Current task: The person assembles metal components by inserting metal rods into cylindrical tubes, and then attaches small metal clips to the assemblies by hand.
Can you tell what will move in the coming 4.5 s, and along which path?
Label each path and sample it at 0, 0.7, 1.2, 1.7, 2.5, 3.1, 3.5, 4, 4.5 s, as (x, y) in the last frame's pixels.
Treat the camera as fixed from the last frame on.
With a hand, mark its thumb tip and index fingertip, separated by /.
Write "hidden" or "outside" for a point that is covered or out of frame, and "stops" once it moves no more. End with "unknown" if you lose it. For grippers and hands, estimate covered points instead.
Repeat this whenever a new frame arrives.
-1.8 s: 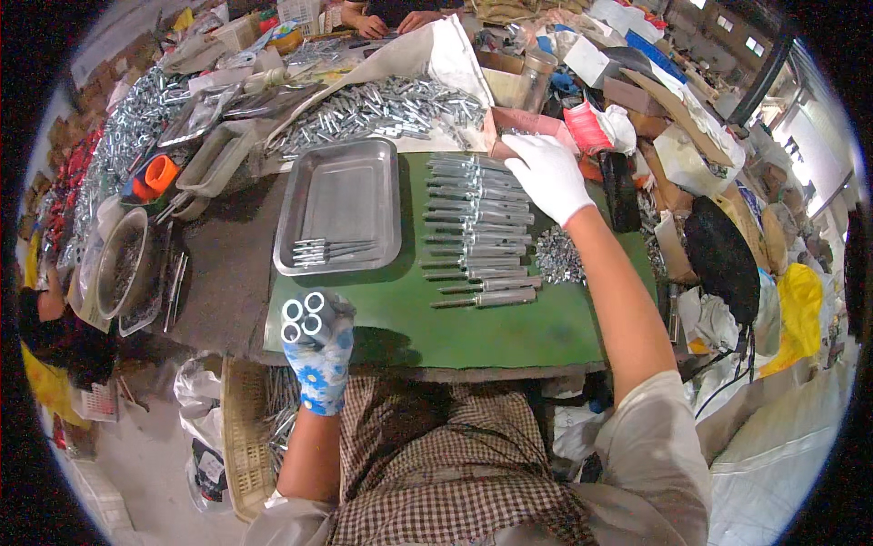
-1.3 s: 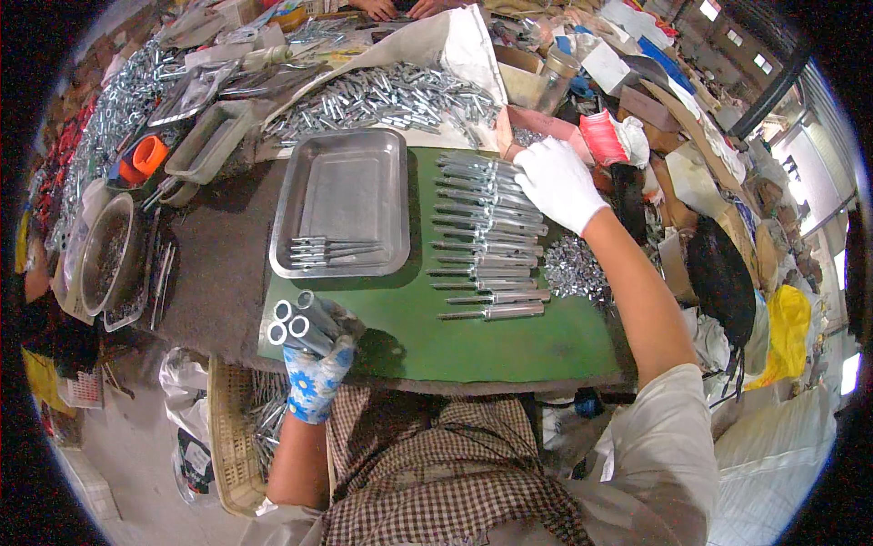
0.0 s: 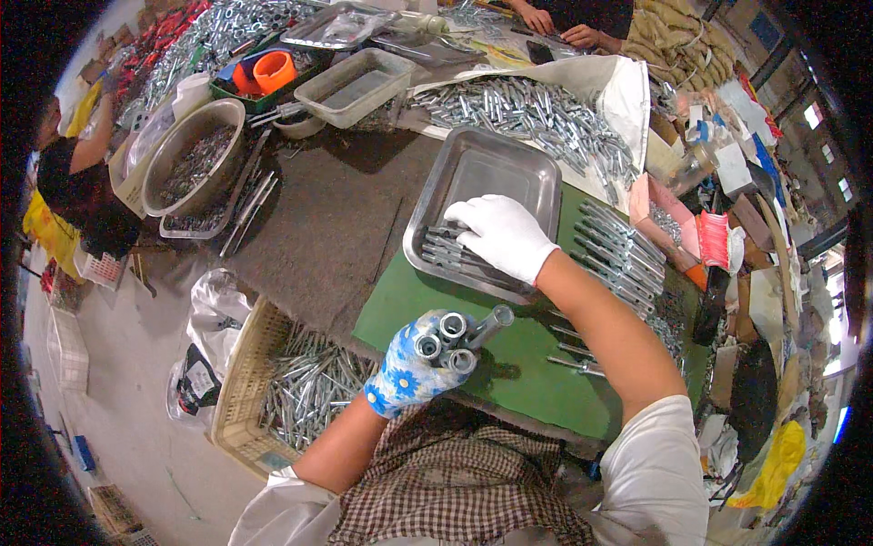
bunch of metal tubes: (452, 341) (440, 321) (442, 336) (455, 348) (457, 346) (459, 354) (469, 366) (470, 341) (473, 331)
metal rod with thick end: (461, 235) (571, 260) (534, 288) (555, 295) (544, 284) hidden hidden hidden hidden
metal rod with thick end: hidden hidden hidden hidden hidden hidden (471, 229) (490, 193) (511, 321)
left hand: (469, 358)/(468, 325) (464, 352)/(463, 321) (471, 353)/(464, 319) (484, 362)/(476, 333) (493, 356)/(484, 324) (491, 367)/(486, 332) (491, 367)/(488, 343) (491, 356)/(489, 323) (490, 350)/(489, 320)
right hand: (463, 232)/(454, 219) (567, 276)/(560, 215) (523, 308)/(517, 268) (538, 316)/(538, 276) (534, 305)/(527, 266) (513, 283)/(492, 239) (472, 237)/(462, 219) (497, 212)/(488, 176) (514, 334)/(484, 267)

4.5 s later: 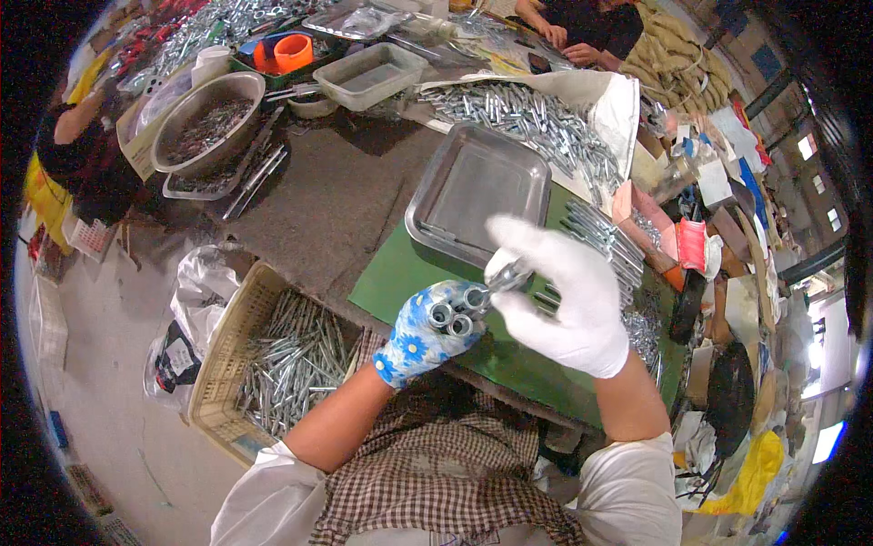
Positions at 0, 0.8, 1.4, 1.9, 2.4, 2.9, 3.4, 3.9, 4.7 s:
bunch of metal tubes: (462, 308) (461, 325) (466, 338) (468, 333) (465, 322) (455, 303) (463, 303) (492, 328) (509, 332)
pair of metal rods with thick ends: (453, 242) (453, 242) (449, 240) (456, 228) (456, 228) (539, 161) (560, 265) (582, 296) (602, 303)
left hand: (477, 328)/(478, 298) (482, 337)/(482, 300) (481, 349)/(485, 308) (483, 345)/(485, 305) (479, 337)/(481, 302) (472, 328)/(475, 289) (481, 320)/(485, 285) (504, 349)/(513, 308) (524, 358)/(531, 317)
right hand: (509, 293)/(489, 222) (507, 301)/(487, 269) (460, 237)/(463, 232) (470, 228)/(473, 220) (463, 241)/(458, 229) (528, 188)/(526, 170) (538, 286)/(545, 241) (560, 314)/(573, 255) (579, 314)/(599, 262)

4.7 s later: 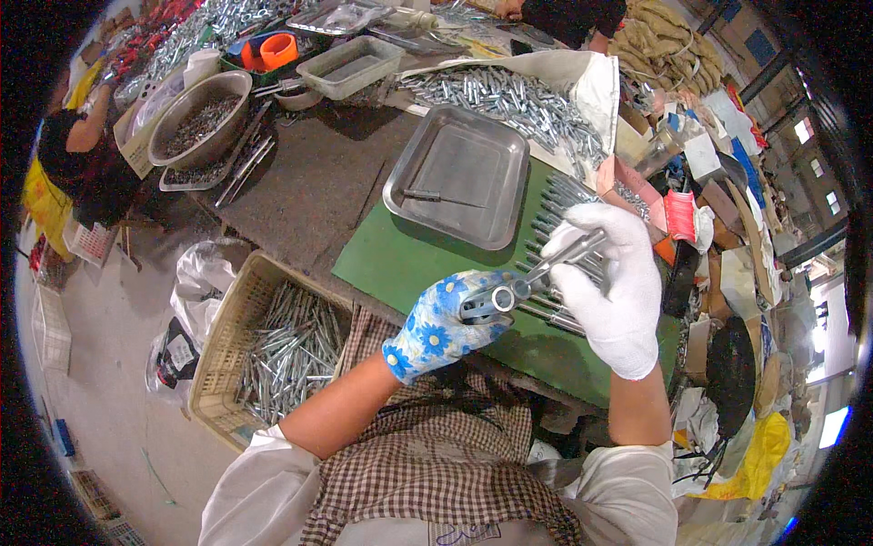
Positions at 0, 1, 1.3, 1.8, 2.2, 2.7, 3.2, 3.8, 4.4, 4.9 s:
bunch of metal tubes: (490, 300) (505, 307) (480, 315) (494, 318) (579, 330) (561, 323) (529, 279) (496, 274) (504, 286) (568, 264)
metal tube with protruding rod: hidden hidden hidden hidden hidden (646, 372) (654, 337) (612, 293) (566, 289) hidden
single metal tube: hidden hidden hidden hidden hidden (674, 390) (665, 350) (631, 326) (602, 307) (626, 324)
left hand: (506, 326)/(511, 285) (518, 336)/(523, 298) (535, 326)/(537, 295) (502, 296)/(520, 281) (574, 355)/(580, 328) (573, 338)/(573, 309) (544, 306)/(535, 272) (512, 294)/(506, 267) (512, 306)/(511, 289) (548, 287)/(581, 262)
right hand: (551, 272)/(566, 216) (561, 321)/(566, 271) (503, 339)/(533, 302) (555, 353)/(588, 334) (698, 359)/(694, 337) (638, 371)/(652, 355) (646, 345)/(657, 334) (647, 290)/(640, 286) (590, 305)/(596, 290) (615, 320)/(623, 307)

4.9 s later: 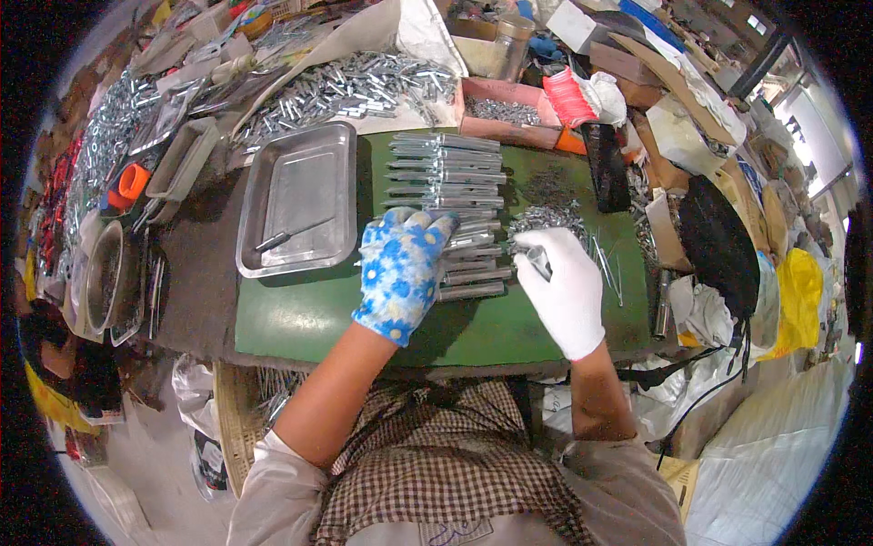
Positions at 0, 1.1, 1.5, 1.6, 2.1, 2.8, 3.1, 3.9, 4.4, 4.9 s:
metal rod with thick end: (291, 236) (293, 229) (280, 212) (314, 200) (479, 298) (531, 318) (544, 314) (568, 284) (595, 290) (576, 280)
single metal tube: (539, 259) (552, 312) (562, 327) (564, 333) hidden hidden hidden hidden hidden hidden
thin metal pin: hidden hidden hidden hidden hidden hidden hidden (598, 280) (623, 276) (610, 293)
left hand: (432, 261)/(451, 218) (277, 236)/(271, 219) (288, 227)/(282, 211) (308, 221)/(311, 206) (458, 304)/(483, 291) (518, 324)/(538, 313) (525, 320)/(534, 307) (567, 292)/(554, 276) (570, 302)/(565, 287) (563, 287)/(564, 290)
right hand: (523, 261)/(526, 242) (527, 310)/(530, 292) (534, 324)/(536, 307) (533, 331)/(532, 311) (622, 391)/(625, 383) (645, 506)/(648, 506) (625, 421)/(633, 415) (626, 267)/(630, 264) (613, 277)/(602, 272) (617, 304)/(613, 295)

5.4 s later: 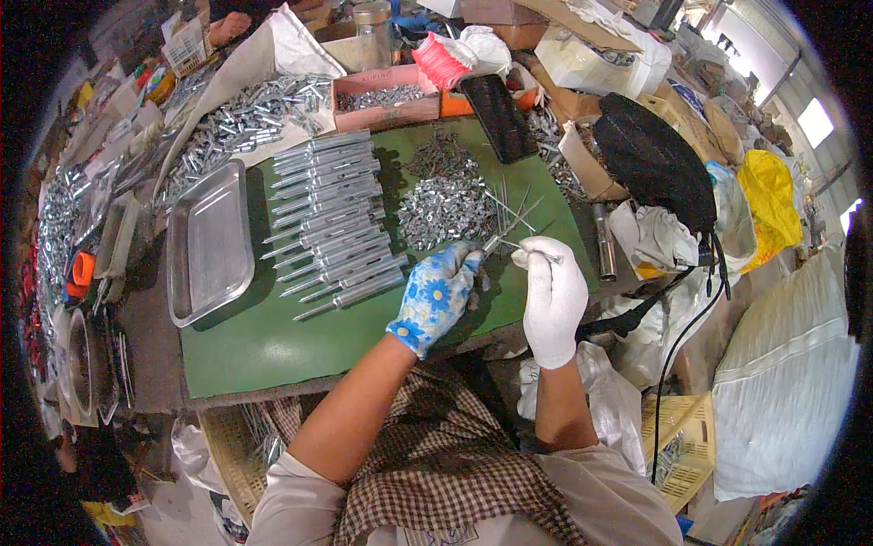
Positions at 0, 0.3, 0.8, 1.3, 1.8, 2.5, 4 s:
metal rod with thick end: (492, 244) (493, 244) (512, 263) (501, 302) hidden hidden hidden
thin metal pin: (516, 244) (511, 247) (560, 221) hidden hidden hidden hidden
left hand: (477, 255)/(481, 259) (475, 255)/(477, 258) (501, 272)/(494, 262) (479, 330)/(473, 301) (206, 458)/(213, 448) (279, 423)/(264, 406) (452, 267)/(443, 212)
right hand: (536, 253)/(527, 245) (540, 252)/(536, 244) (566, 211)/(555, 221) (580, 203)/(583, 192) (576, 198)/(581, 187) (550, 213)/(550, 206) (469, 182)/(462, 177)

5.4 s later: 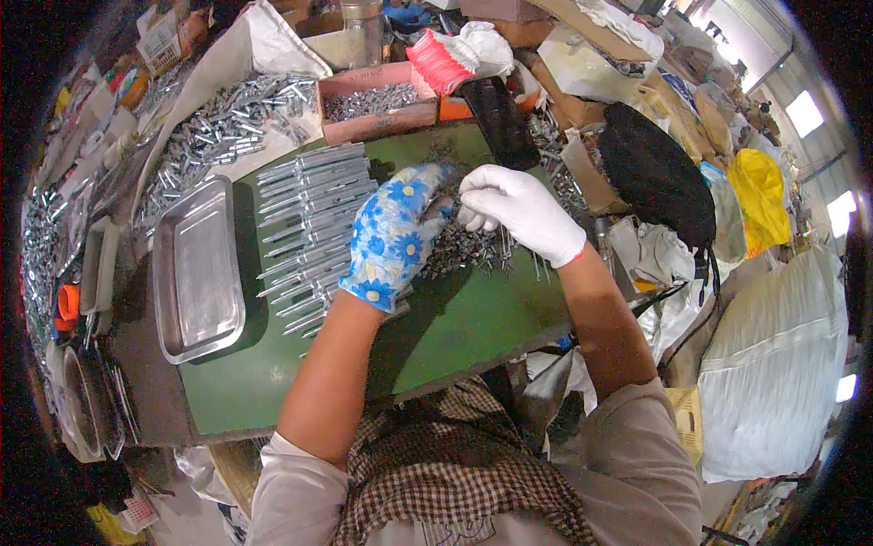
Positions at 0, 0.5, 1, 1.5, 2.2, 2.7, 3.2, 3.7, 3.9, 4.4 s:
left hand: (440, 209)/(438, 170) (438, 221)/(439, 204) (431, 226)/(426, 218) (434, 222)/(435, 202) (457, 211)/(450, 218) (483, 187)/(466, 191) (479, 187)/(464, 193) (446, 197)/(447, 177) (369, 158)/(366, 154) (332, 160)/(334, 148)
right hand: (468, 198)/(464, 198) (469, 212)/(470, 206) (467, 220)/(470, 215) (461, 219)/(461, 214) (378, 100)/(366, 84) (390, 102)/(380, 95) (380, 85)/(381, 88) (462, 207)/(441, 189) (437, 218)/(439, 207) (432, 128)/(436, 124)

